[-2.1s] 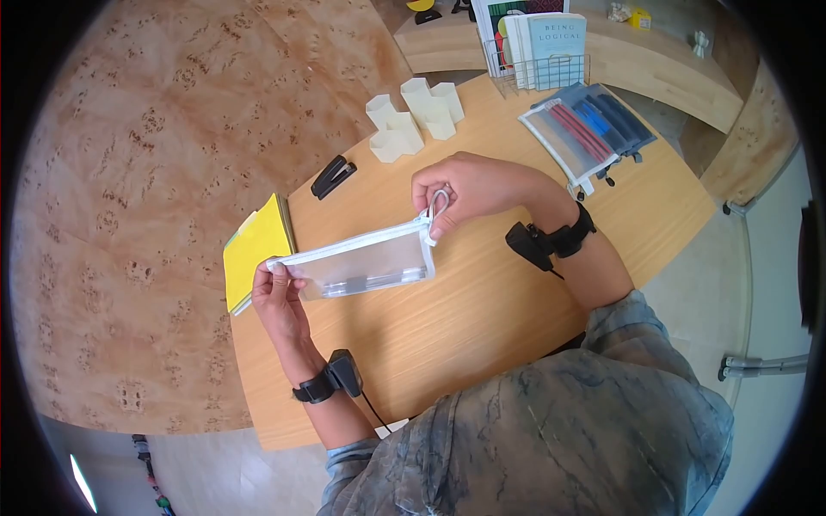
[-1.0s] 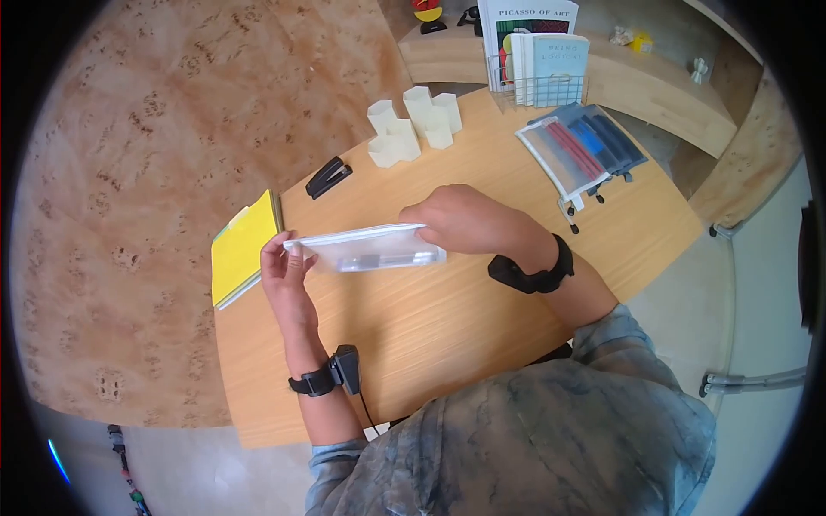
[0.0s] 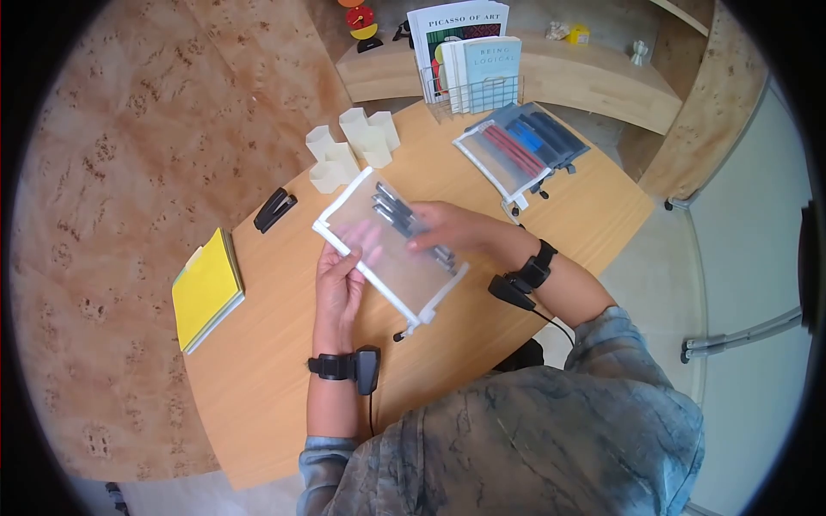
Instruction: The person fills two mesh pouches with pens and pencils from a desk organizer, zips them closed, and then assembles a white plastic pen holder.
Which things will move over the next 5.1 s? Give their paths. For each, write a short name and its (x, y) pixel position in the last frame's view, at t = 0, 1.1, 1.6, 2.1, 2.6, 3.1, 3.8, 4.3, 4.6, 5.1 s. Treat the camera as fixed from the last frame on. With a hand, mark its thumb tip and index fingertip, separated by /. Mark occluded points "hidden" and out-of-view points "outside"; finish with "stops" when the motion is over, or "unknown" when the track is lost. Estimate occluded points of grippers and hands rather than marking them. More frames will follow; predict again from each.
white mesh zip pouch with black pens: (391, 248) (485, 169) stops
left hand: (357, 245)/(352, 220) (377, 265)/(382, 257) stops
right hand: (409, 243)/(396, 227) (550, 151)/(553, 147) (560, 183)/(557, 181) (563, 185)/(558, 185) (578, 180)/(573, 175) (560, 190)/(554, 187) (529, 214)/(516, 214) (551, 206)/(546, 203) (549, 213)/(544, 208) (567, 175)/(563, 177)

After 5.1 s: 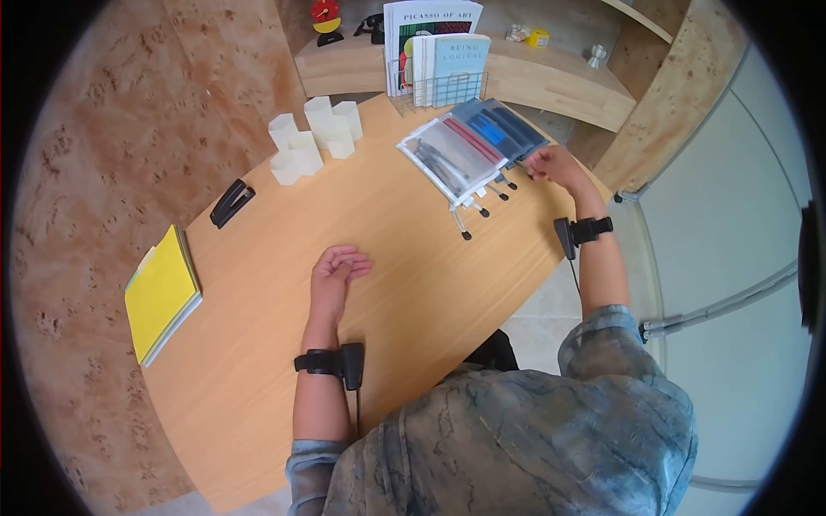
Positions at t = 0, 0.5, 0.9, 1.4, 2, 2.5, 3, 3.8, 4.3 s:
white hexagonal plastic pen holder: (333, 125) (333, 125) (333, 125) (333, 125) (333, 125) (333, 125) (333, 125) (348, 121) (382, 100)
left hand: (350, 258)/(356, 249) (349, 258)/(354, 248) (348, 257)/(353, 250) (343, 260)/(343, 246) (323, 311)/(329, 301) (270, 310)/(276, 311) (267, 314)/(272, 316) (277, 304)/(285, 298) (301, 171)/(291, 160)
right hand: (532, 165)/(528, 166) (352, 232)/(348, 238) (444, 237)/(447, 244) (343, 230)/(352, 232) (338, 231)/(345, 226) (343, 187)/(349, 183) (346, 145)/(346, 142) (349, 149)/(351, 144) (366, 127)/(370, 126)

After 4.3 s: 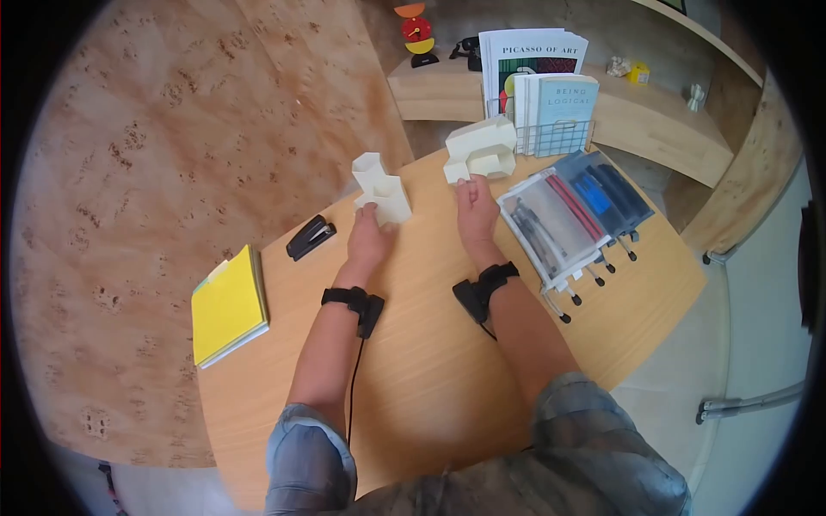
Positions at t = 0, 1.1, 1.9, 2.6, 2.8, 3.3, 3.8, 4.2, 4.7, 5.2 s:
white hexagonal plastic pen holder: (381, 192) (301, 254) (382, 211) (396, 183) (389, 185) stops
white hexagonal plastic pen holder: (480, 150) (478, 89) (418, 196) (428, 168) stops
left hand: (385, 221)/(375, 207) (303, 294)/(303, 283) (371, 245)/(368, 241) (382, 217)/(378, 201) (375, 224)/(360, 194) (371, 330)/(377, 323) (338, 370)/(342, 362) (344, 368)/(347, 362) stops
right hand: (460, 183)/(465, 181) (461, 131)/(467, 126) (418, 234)/(421, 230) (439, 198)/(431, 193) (434, 213)/(425, 202) (393, 306)/(394, 309) stops

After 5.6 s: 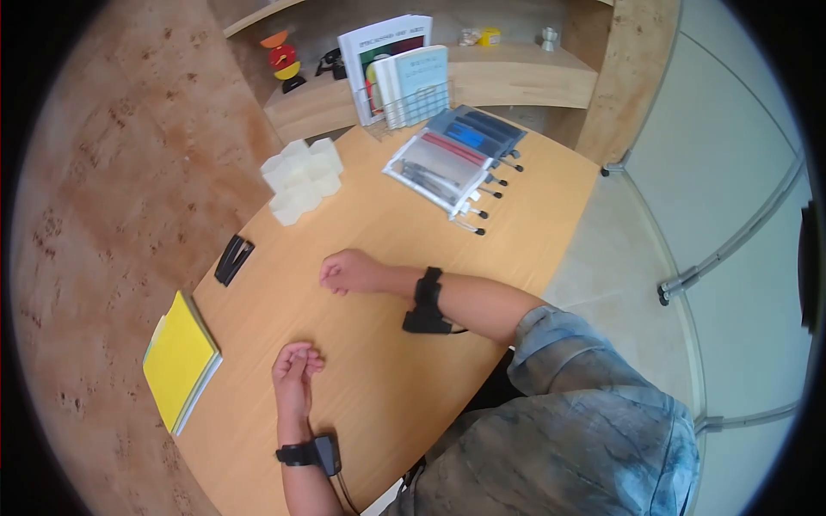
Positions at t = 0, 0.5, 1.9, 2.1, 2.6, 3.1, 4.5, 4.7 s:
left hand: (301, 349)/(307, 345) (307, 349)/(310, 346) (305, 355)/(310, 343) (302, 352)/(305, 342) (291, 341)/(304, 344) (282, 342)/(295, 351) (309, 347)/(316, 339) (311, 343)/(317, 337)
right hand: (323, 283)/(326, 285) (318, 297)/(318, 298) (317, 308)/(318, 307) (315, 311)/(317, 311) (316, 308)/(318, 309) (316, 300)/(320, 305) (423, 251)/(421, 256) (456, 164)/(457, 163)

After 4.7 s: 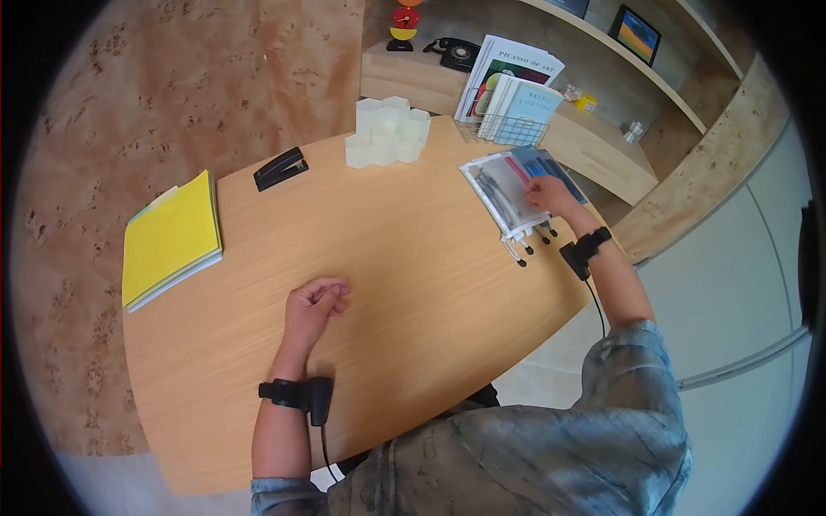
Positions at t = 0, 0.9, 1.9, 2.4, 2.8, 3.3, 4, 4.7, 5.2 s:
white mesh zip pouch with black pens: (505, 195) (505, 195) (505, 195) (505, 195) (505, 195) (506, 186) (423, 211) (305, 252) (291, 255)
left hand: (335, 287)/(344, 284) (326, 276)/(321, 317) (333, 282)/(324, 321) (334, 283)/(327, 323) (334, 284)/(329, 323) (334, 281)/(329, 323) (334, 283)/(331, 316) (307, 275)/(303, 263) (286, 268)/(285, 265)
right hand: (530, 198)/(530, 198) (547, 189)/(548, 190) (494, 213)/(494, 202) (493, 209)/(493, 203) (494, 210)/(494, 204) (497, 218)/(497, 216) (444, 217)/(446, 220) (355, 243)/(352, 243) (371, 281)/(360, 285)

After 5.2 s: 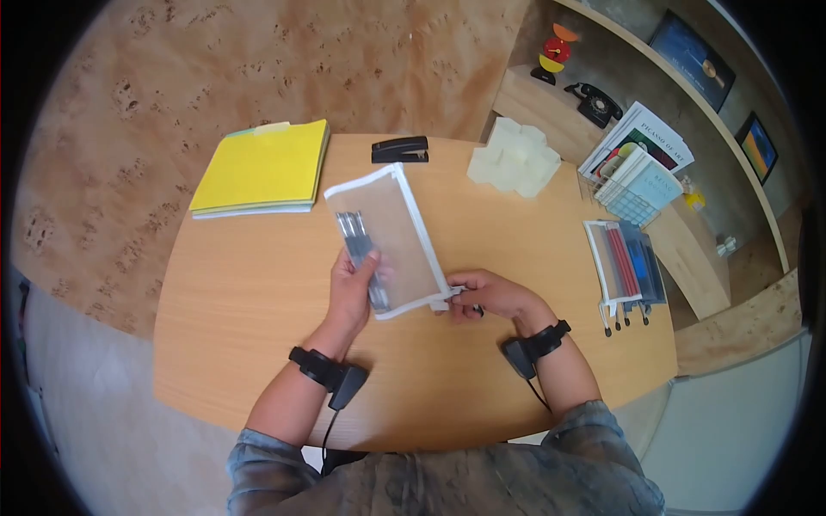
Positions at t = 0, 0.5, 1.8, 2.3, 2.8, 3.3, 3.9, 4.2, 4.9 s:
white mesh zip pouch with black pens: (386, 241) (397, 263) (420, 271) (440, 281) (445, 283) (446, 280) (444, 279) (438, 273) (437, 272)
left hand: (376, 252)/(376, 247) (383, 260)/(369, 245) (436, 321)/(429, 320) (445, 335)/(434, 333) (448, 294)/(436, 288) (472, 275)/(455, 273) (453, 253)/(451, 265) (428, 226)/(428, 239) (440, 226)/(436, 239)
right hand: (453, 300)/(441, 299) (447, 311)/(440, 315) (458, 262)/(454, 273) (491, 236)/(484, 243) (485, 238)/(479, 243) (486, 237)/(480, 242) (469, 253)/(475, 239) (471, 249)/(479, 233) (475, 248)/(490, 224)

